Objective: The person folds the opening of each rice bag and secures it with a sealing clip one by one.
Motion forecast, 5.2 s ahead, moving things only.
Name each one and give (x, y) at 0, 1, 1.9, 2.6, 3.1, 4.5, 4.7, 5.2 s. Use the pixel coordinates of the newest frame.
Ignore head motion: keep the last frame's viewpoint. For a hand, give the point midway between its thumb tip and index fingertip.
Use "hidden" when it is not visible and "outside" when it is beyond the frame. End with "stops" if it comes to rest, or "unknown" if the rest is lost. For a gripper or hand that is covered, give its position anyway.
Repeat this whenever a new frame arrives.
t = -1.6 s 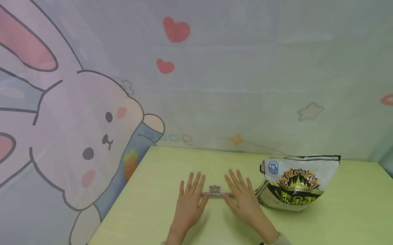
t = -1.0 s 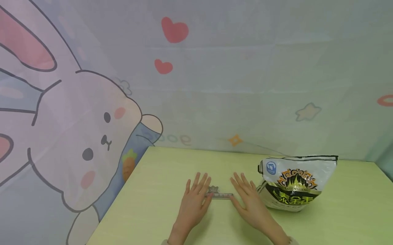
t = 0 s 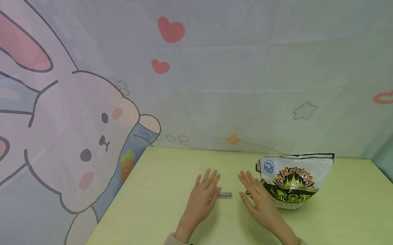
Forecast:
left hand: (217, 178) (223, 174) (227, 170) (237, 170) (243, 168) (256, 165) stops
right hand: (236, 180) (247, 176) (259, 169) (265, 164) (267, 159) (262, 156) stops

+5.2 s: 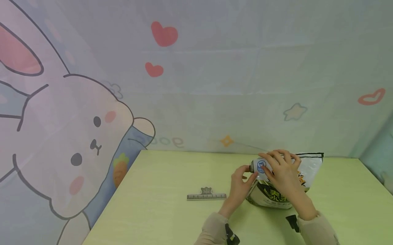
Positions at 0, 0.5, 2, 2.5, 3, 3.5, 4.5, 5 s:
right hand: (254, 158) (255, 159) (261, 157) stops

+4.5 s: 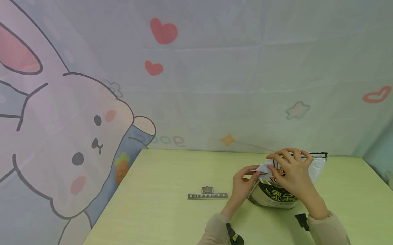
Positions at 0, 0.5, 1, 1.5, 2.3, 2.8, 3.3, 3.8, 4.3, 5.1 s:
white and black rice bag: (286, 181) (286, 181) (286, 181) (286, 181) (285, 181) (286, 181) (285, 181) (284, 180) (284, 180) (282, 190)
left hand: (254, 167) (254, 167) (253, 167) (252, 169) (252, 168) (251, 168) (248, 169) (243, 170) (239, 171) (227, 180)
right hand: (262, 160) (263, 158) (267, 157) (268, 155) (266, 155) (269, 155) (269, 155) (269, 155) (269, 155) (267, 163)

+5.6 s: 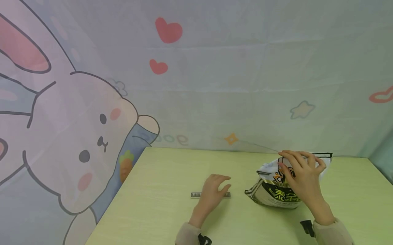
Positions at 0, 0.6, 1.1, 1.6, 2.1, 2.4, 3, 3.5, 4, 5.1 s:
left hand: (227, 178) (221, 178) (215, 179) (213, 179) (210, 183) (210, 185) (211, 185) stops

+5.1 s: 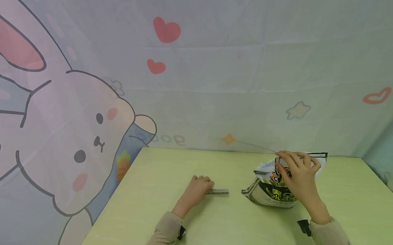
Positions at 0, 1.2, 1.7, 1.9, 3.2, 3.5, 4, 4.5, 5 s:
long piano-pattern sealing clip: (210, 191) (213, 182) (217, 179) (218, 179) (227, 178) (229, 177) (230, 178) (234, 178) (237, 177)
left hand: (209, 186) (213, 175) (215, 175) (216, 176) (223, 173) (224, 172) (225, 173) (228, 173) (231, 172)

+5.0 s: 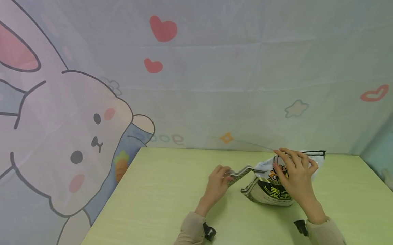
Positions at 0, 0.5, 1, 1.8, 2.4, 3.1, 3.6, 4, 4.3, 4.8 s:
long piano-pattern sealing clip: (236, 176) (238, 177) (241, 176) (247, 175) (250, 172) (253, 173) (256, 171) (260, 168) (261, 167) (266, 164)
left hand: (230, 171) (229, 171) (231, 170) (235, 169) (238, 166) (241, 167) (243, 165) (246, 162) (247, 160) (251, 158)

